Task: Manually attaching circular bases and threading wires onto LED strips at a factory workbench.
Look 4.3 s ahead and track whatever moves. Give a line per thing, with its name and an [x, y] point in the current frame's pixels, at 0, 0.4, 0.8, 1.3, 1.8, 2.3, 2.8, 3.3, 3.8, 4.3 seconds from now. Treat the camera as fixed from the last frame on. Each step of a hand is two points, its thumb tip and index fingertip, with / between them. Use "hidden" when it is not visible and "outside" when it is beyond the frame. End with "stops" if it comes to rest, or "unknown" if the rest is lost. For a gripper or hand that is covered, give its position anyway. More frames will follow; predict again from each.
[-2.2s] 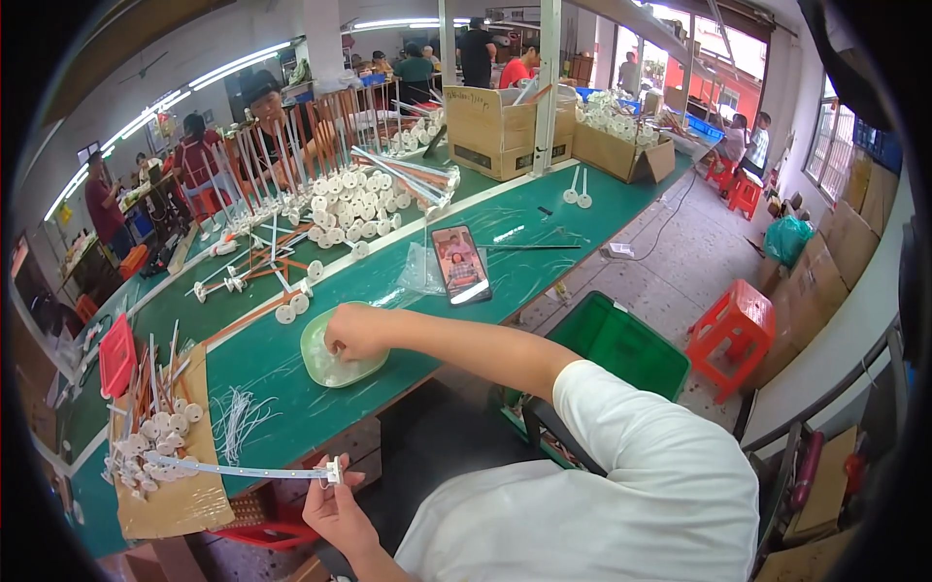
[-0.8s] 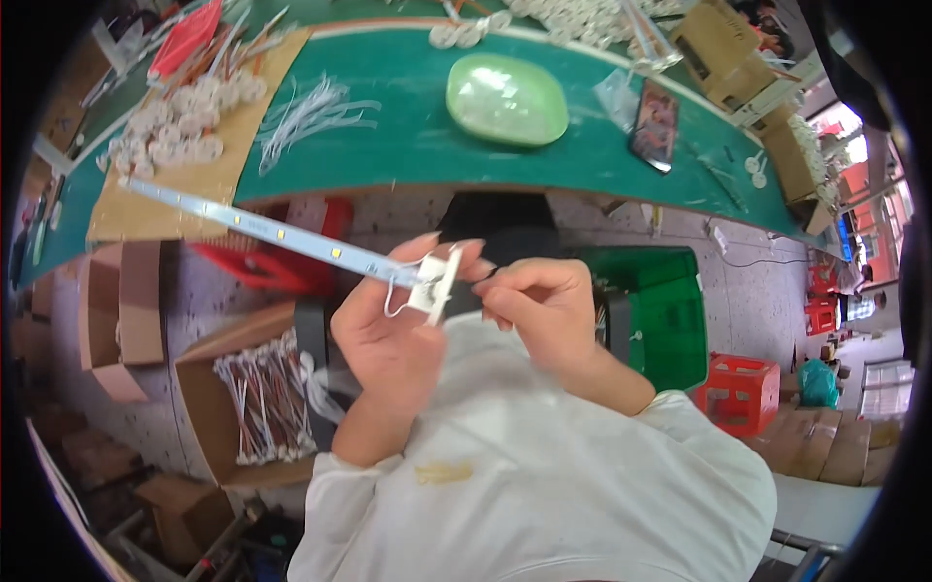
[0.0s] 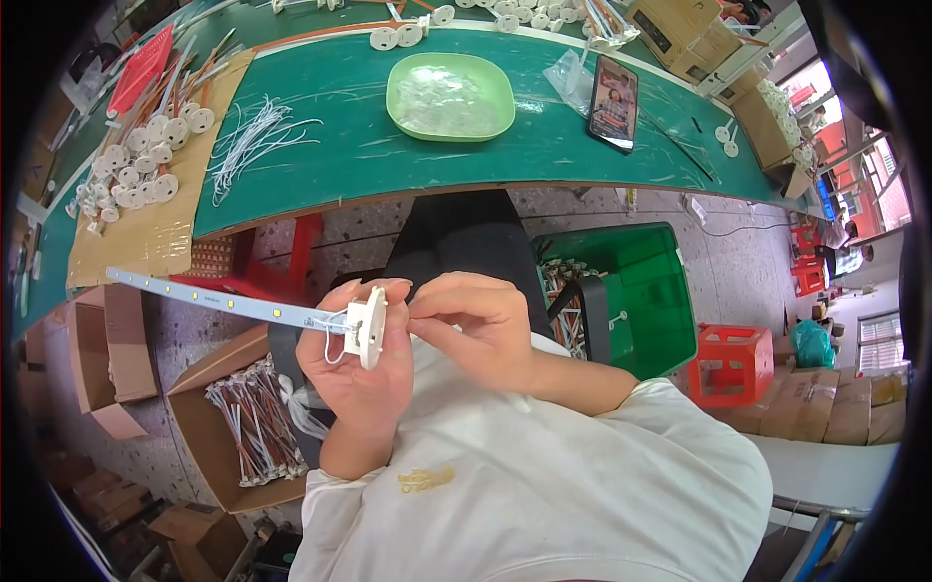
LED strip with round white base: [255, 308] [269, 314] [306, 313] [300, 329] [291, 329] [300, 334] [286, 309] [124, 165] [116, 122] hidden
left hand: [384, 347]/[355, 280] [391, 379]/[367, 281] [425, 330]/[389, 242] [412, 324]/[374, 260] [401, 327]/[359, 261] [418, 332]/[376, 265] [409, 317]/[378, 248] [212, 183]/[215, 164] [121, 158]/[117, 146] [216, 66]/[197, 58]
right hand: [424, 329]/[414, 315] [435, 313]/[435, 305] [455, 296]/[459, 287] [449, 301]/[451, 293] [449, 307]/[457, 299] [447, 315]/[453, 300] [444, 307]/[449, 293] [427, 156]/[441, 145] [509, 109]/[512, 105] [531, 109]/[548, 126]

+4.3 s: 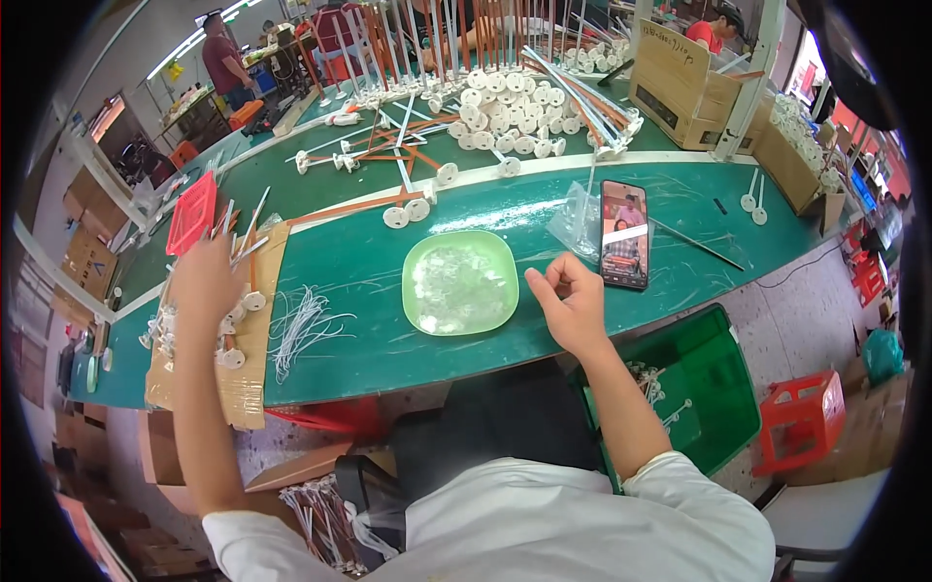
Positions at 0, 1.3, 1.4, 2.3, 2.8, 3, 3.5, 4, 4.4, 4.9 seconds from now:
LED strip with round white base: [354, 208] [472, 283] [473, 291] [448, 371] [427, 380] [437, 374] [407, 354] [298, 325] [320, 288] [307, 296]
left hand: [250, 260]/[233, 250] [485, 324]/[496, 314] [491, 336]/[506, 326] [521, 485]/[538, 445] [502, 496]/[521, 450] [511, 493]/[530, 450] [493, 459]/[505, 415] [415, 347]/[402, 311] [449, 356]/[440, 320] [441, 349]/[431, 315]
right hand: [535, 276]/[554, 289] [549, 425]/[571, 394] [564, 431]/[590, 405] [550, 479]/[559, 476] [545, 486]/[546, 482] [551, 482]/[553, 478] [530, 436]/[526, 430] [462, 313]/[450, 301] [475, 302]/[472, 294] [466, 289]/[468, 280]

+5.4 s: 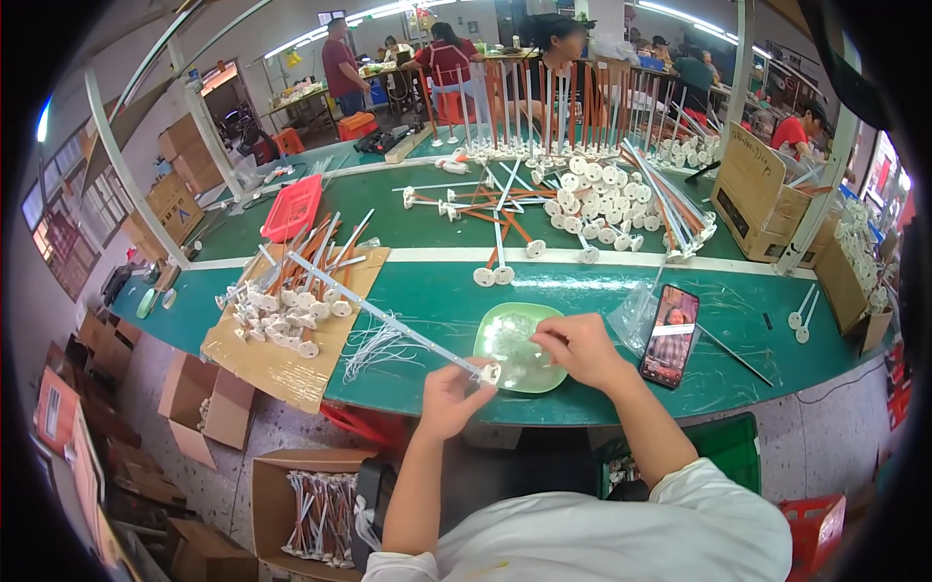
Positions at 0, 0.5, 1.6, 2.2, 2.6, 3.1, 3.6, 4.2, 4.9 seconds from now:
LED strip with round white base: [393, 322] [409, 304] [383, 333] [380, 337] [376, 346] [391, 467] [425, 484] [424, 480] [433, 490]
left hand: [497, 391]/[493, 362] [507, 387]/[503, 359] [492, 387]/[485, 360] [489, 386]/[480, 357] [491, 391]/[482, 363] [506, 481]/[492, 447] [499, 501]/[490, 455] [502, 500]/[494, 456] [514, 504]/[504, 458]
right hand: [539, 344]/[543, 338] [537, 340]/[540, 332] [522, 345]/[521, 338] [517, 337]/[516, 332] [521, 334]/[516, 326] [533, 460]/[526, 456] [518, 482]/[520, 475] [516, 490]/[514, 482] [524, 482]/[525, 481]

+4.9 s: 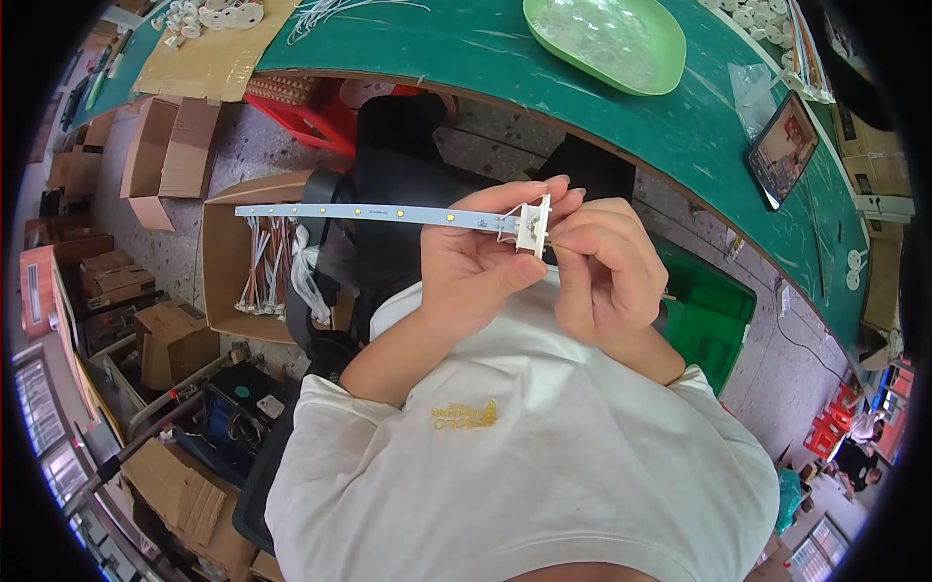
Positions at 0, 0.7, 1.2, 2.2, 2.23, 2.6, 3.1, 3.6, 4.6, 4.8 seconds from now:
LED strip with round white base: [390, 214] [277, 10] hidden hidden hidden hidden hidden hidden hidden hidden
LED strip with round white base: outside outside outside outside outside outside [630, 59] [481, 39] [597, 68] [622, 75]
left hand: [541, 273]/[539, 175] [349, 47]/[321, 13] outside outside outside outside [582, 191]/[575, 115] [583, 243]/[607, 186] [600, 245]/[596, 179] [602, 246]/[599, 183]
right hand: [562, 235]/[571, 232] [674, 111]/[684, 102] [686, 111]/[697, 109] [674, 106]/[679, 102] [676, 104]/[681, 101] [702, 94]/[712, 94] [604, 195]/[627, 178] [605, 236]/[621, 228] [619, 238]/[622, 208] [617, 240]/[624, 220]

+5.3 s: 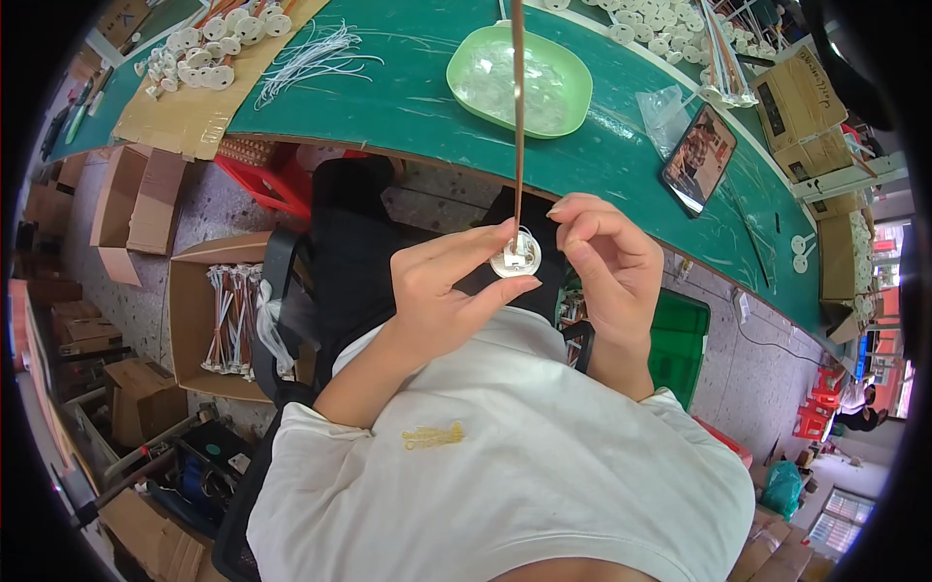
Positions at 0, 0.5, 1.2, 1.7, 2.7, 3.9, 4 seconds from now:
LED strip with round white base: [518, 131] [461, 109] [360, 97] [383, 91] [381, 102] [371, 138] [380, 137]
left hand: [528, 279]/[515, 228] [520, 278]/[505, 227] [451, 232]/[455, 199] [460, 230]/[463, 199] [461, 243]/[463, 209] [457, 281]/[453, 232] [459, 274]/[459, 233]
right hand: [574, 243]/[574, 234] [608, 236]/[614, 229] [500, 111]/[498, 101] [513, 114]/[508, 100] [552, 172]/[562, 166] [493, 252]/[496, 245] [512, 256]/[510, 250]

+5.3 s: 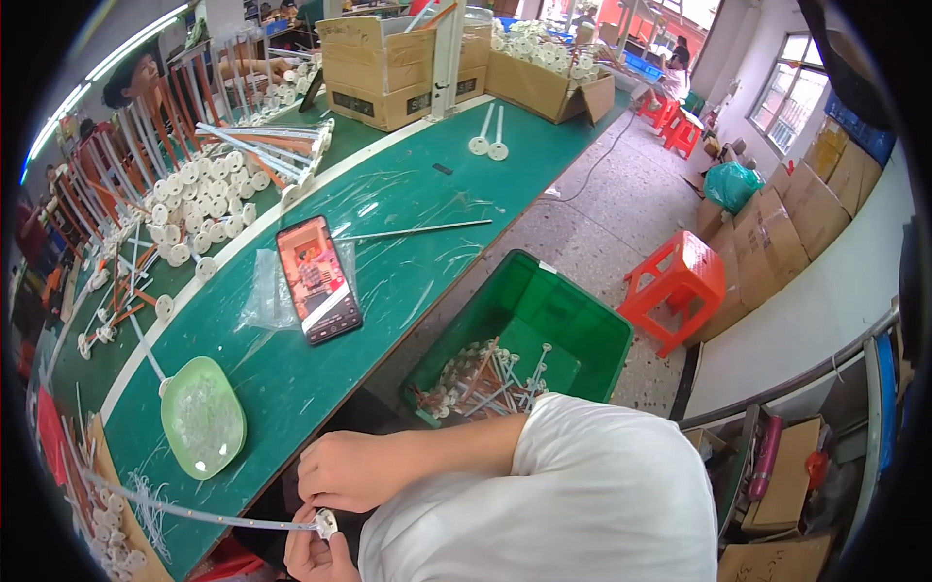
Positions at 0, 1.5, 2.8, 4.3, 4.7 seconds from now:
LED strip with round white base: [204, 517] [222, 575] outside outside hidden
left hand: [335, 527]/[313, 510] [307, 535]/[280, 519] [315, 555]/[272, 538] [337, 554]/[290, 535] [210, 571]/[176, 545]
right hand: [327, 507]/[326, 499] [322, 507]/[319, 501] [341, 537]/[328, 530] [328, 541]/[313, 542] [286, 510]/[274, 503]

